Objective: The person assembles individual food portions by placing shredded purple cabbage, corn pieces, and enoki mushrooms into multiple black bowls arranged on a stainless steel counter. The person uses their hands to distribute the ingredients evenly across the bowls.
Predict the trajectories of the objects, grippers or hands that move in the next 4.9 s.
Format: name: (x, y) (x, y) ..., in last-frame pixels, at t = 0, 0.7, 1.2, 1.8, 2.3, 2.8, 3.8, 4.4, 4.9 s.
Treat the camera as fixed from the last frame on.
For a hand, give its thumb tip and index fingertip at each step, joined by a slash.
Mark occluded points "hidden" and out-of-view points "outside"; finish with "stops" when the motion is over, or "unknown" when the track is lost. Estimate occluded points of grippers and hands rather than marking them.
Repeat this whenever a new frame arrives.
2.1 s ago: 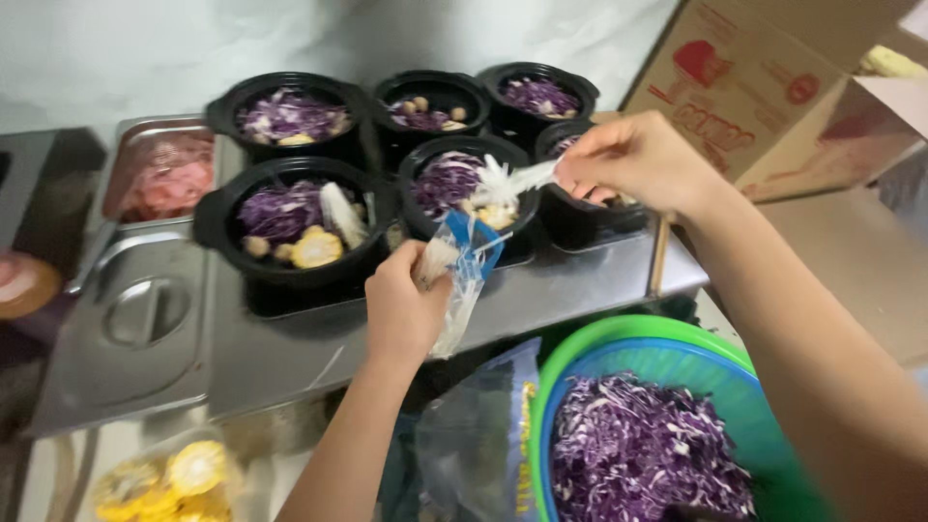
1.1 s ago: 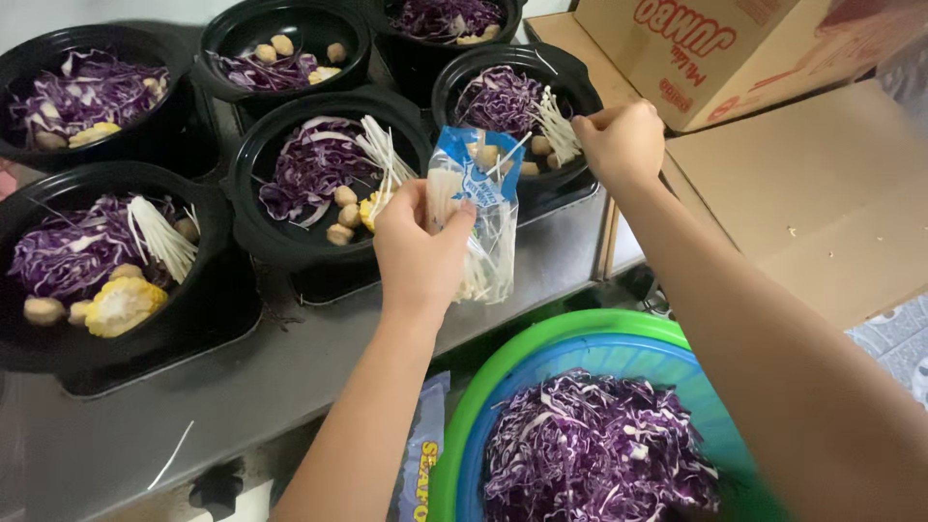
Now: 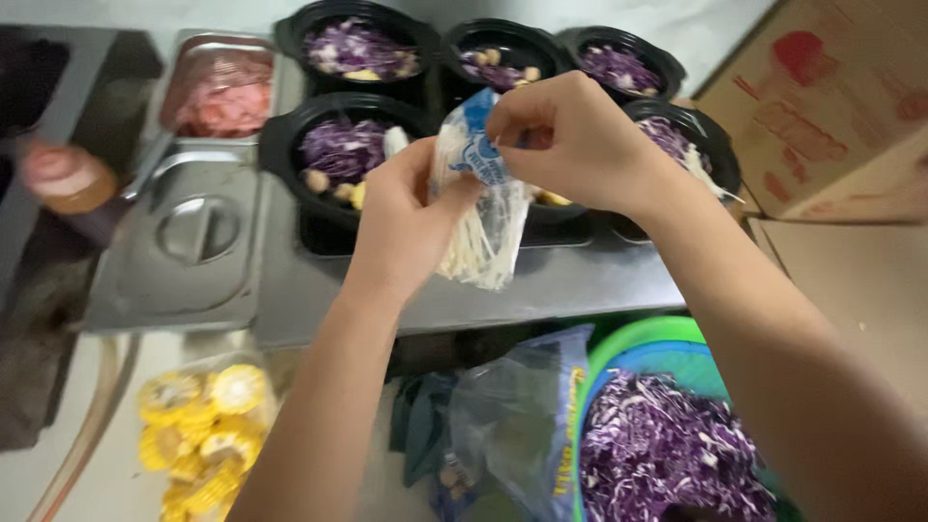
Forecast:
clear and blue plastic mushroom bag: (480, 196) (385, 219) (385, 238) (385, 237) (379, 239) (372, 227) (334, 93) (304, 93) (305, 90)
bunch of enoki mushrooms: hidden hidden hidden hidden hidden hidden (425, 14) (402, 62) (398, 55)
left hand: (480, 176)/(478, 157) (383, 196)/(400, 156) (384, 211)/(381, 196) (377, 195)/(384, 195) (374, 199)/(381, 204) (365, 184)/(366, 188) (304, 62)/(294, 67) (277, 58)/(273, 63) (278, 53)/(282, 56)
right hand: (495, 158)/(486, 142) (383, 189)/(374, 169) (396, 184)/(391, 179) (394, 183)/(397, 180) (396, 200)/(391, 192) (390, 184)/(390, 191) (457, 11)/(461, 9) (412, 86)/(412, 82) outside

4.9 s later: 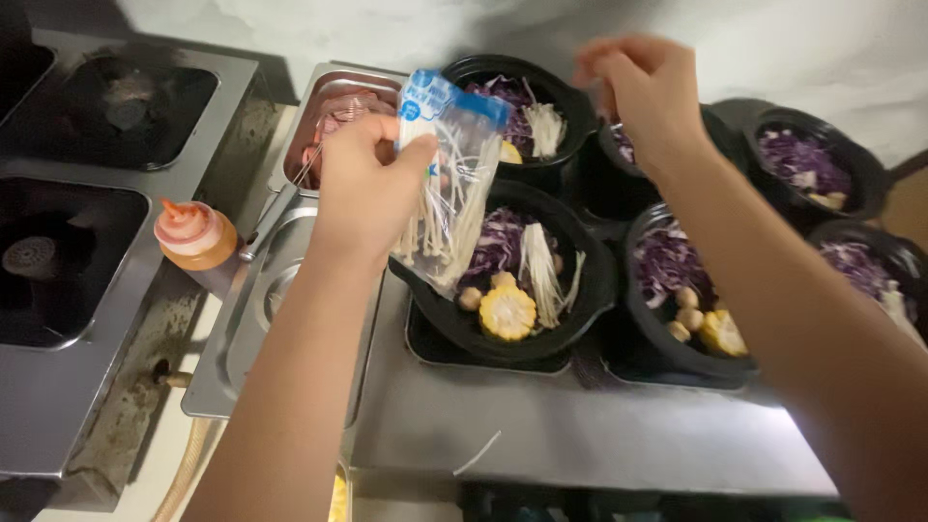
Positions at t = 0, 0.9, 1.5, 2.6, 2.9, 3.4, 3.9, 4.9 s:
clear and blue plastic mushroom bag: (451, 180) (598, 328) (699, 440) outside (749, 472) (652, 445) (644, 391) (585, 213)
bunch of enoki mushrooms: hidden hidden hidden hidden (813, 426) (703, 413) (751, 303) (705, 118)
left hand: (432, 140)/(434, 140) (625, 275)/(573, 245) (729, 394)/(709, 383) outside/(860, 475) (774, 450)/(765, 422) (668, 407)/(655, 380) (651, 362)/(641, 334) (572, 175)/(575, 168)
right hand: (598, 63)/(578, 57) (647, 267)/(632, 213) (768, 385)/(765, 350) outside (843, 432)/(837, 373) (730, 398)/(711, 369) (804, 283)/(790, 255) (744, 122)/(751, 122)

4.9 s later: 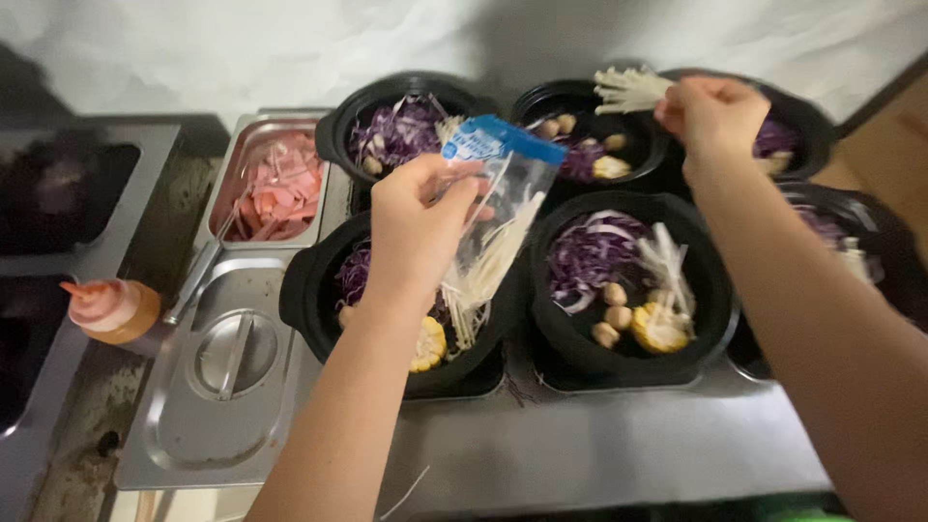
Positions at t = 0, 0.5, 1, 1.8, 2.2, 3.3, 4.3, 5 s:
clear and blue plastic mushroom bag: (493, 218) (488, 222) (502, 238) (458, 340) (499, 374) (718, 468) (713, 443) (699, 398)
bunch of enoki mushrooms: (632, 91) (590, 125) (607, 121) stops
bunch of enoki mushrooms: hidden hidden hidden (423, 380) (468, 390) (706, 501) (696, 477) (696, 412)
left hand: (471, 181)/(475, 173) (470, 182)/(470, 173) (481, 208)/(485, 198) (405, 367)/(447, 346) (444, 381)/(480, 352) (624, 415)/(710, 380) (619, 413)/(678, 389) (643, 404)/(683, 381)
right hand: (673, 89)/(680, 87) (620, 133)/(619, 132) (634, 123)/(623, 95) (530, 360)/(519, 355) (590, 433)/(552, 386) outside/(750, 504) outside/(763, 485) (741, 486)/(724, 458)

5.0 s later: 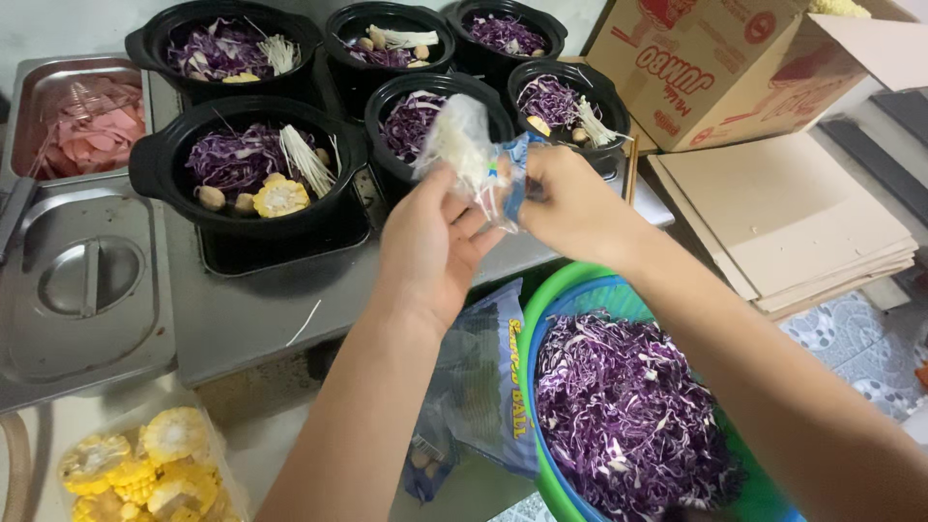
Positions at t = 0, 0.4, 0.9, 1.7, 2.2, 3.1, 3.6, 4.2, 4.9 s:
clear and blue plastic mushroom bag: (476, 160) (463, 157) (474, 145) (465, 159) (455, 128) (387, 61) (397, 57) (434, 48) (460, 150)
bunch of enoki mushrooms: (467, 152) (490, 145) (482, 149) (488, 161) (561, 99) (492, 48) (511, 54) stops
left hand: (443, 169)/(471, 164) (395, 165)/(425, 152) (409, 149)/(447, 130) (428, 156)/(449, 156) (404, 135)/(413, 130) (337, 72)/(349, 74) (344, 75)/(354, 71) (369, 64)/(380, 51) (388, 163)/(417, 141)
right hand: (509, 204)/(499, 195) (530, 179)/(512, 180) (518, 189)/(529, 191) (511, 188)/(528, 186) (551, 124)/(546, 141) (499, 69)/(510, 68) (529, 27)/(528, 33) (497, 70)/(485, 44) (489, 172)/(479, 155)

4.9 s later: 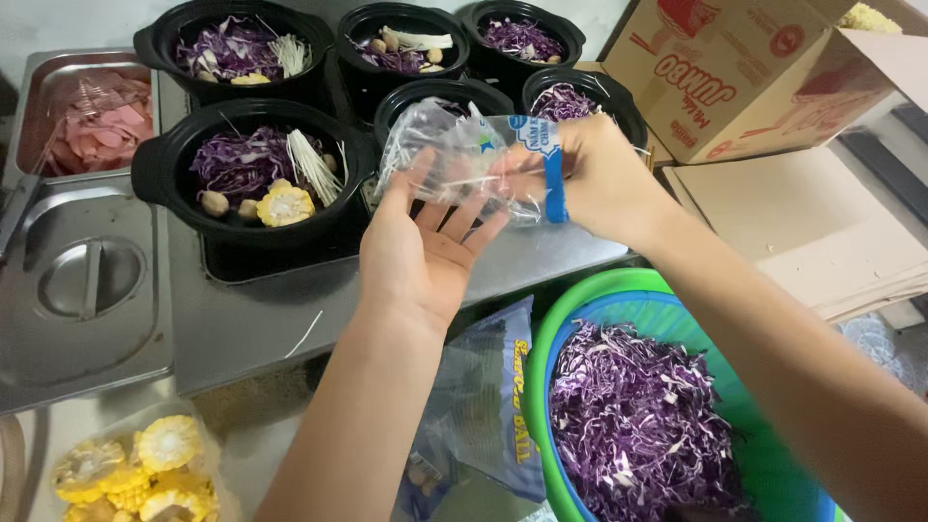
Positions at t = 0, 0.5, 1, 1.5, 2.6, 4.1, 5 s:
clear and blue plastic mushroom bag: (473, 164) (470, 185) (434, 140) (396, 77) (393, 109) (295, 292) (391, 203)
few enoki strands: hidden hidden (533, 125) (554, 40) hidden hidden hidden
few enoki strands: hidden hidden hidden hidden hidden (453, 129) (485, 142)
left hand: (397, 175)/(429, 152) (410, 193)/(437, 173) (382, 156)/(393, 149) (343, 96)/(356, 91) (331, 137)/(350, 128) (237, 311)/(258, 293) (318, 198)/(344, 188)
right hand: (503, 189)/(492, 171) (498, 207)/(491, 190) (541, 123)/(535, 118) (558, 31)/(560, 31) (509, 72)/(483, 85) (350, 255)/(345, 271) (492, 146)/(504, 143)

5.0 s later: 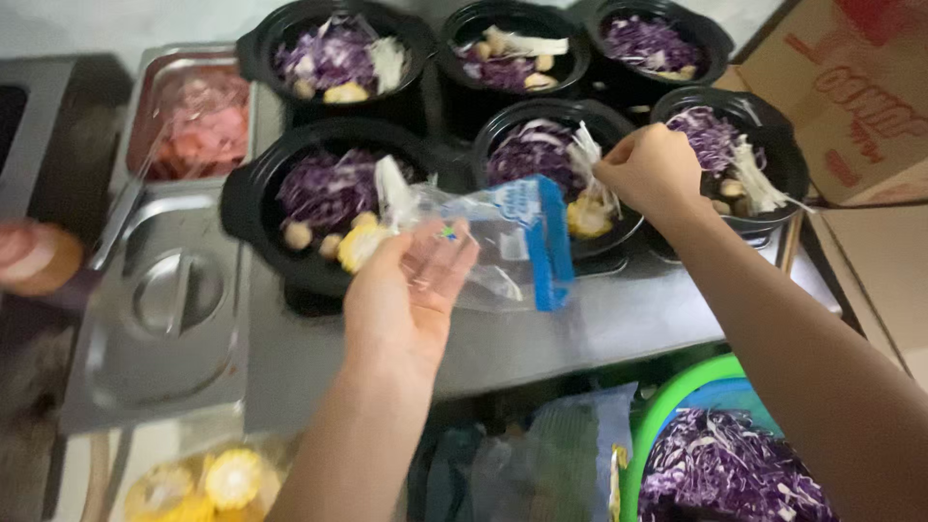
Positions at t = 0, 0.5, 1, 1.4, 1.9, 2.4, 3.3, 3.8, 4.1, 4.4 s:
clear and blue plastic mushroom bag: (481, 244) (473, 190) (486, 168) (462, 175) (471, 182) (403, 171) (206, 264) (214, 274) (223, 259) (239, 227)
few enoki strands: (594, 167) (620, 169) (658, 83) (660, 57) (613, 76) hidden hidden hidden hidden hidden
thin enoki strand: hidden hidden hidden hidden hidden hidden (418, 175) (419, 147) (444, 183) hidden
left hand: (403, 233)/(431, 222) (405, 182)/(422, 180) (421, 162)/(437, 159) (401, 166)/(412, 166) (409, 164)/(420, 164) (331, 172)/(343, 168) (125, 308)/(137, 300) (130, 321)/(140, 306) (140, 305)/(148, 290) (157, 261)/(167, 248)
right hand: (601, 169)/(616, 166) (617, 170)/(623, 168) (659, 63)/(668, 74) (660, 53)/(673, 55) (627, 90)/(637, 83) (641, 48)/(638, 45) (425, 188)/(433, 178) (437, 157)/(445, 152) (429, 156)/(443, 154) (448, 110)/(459, 107)

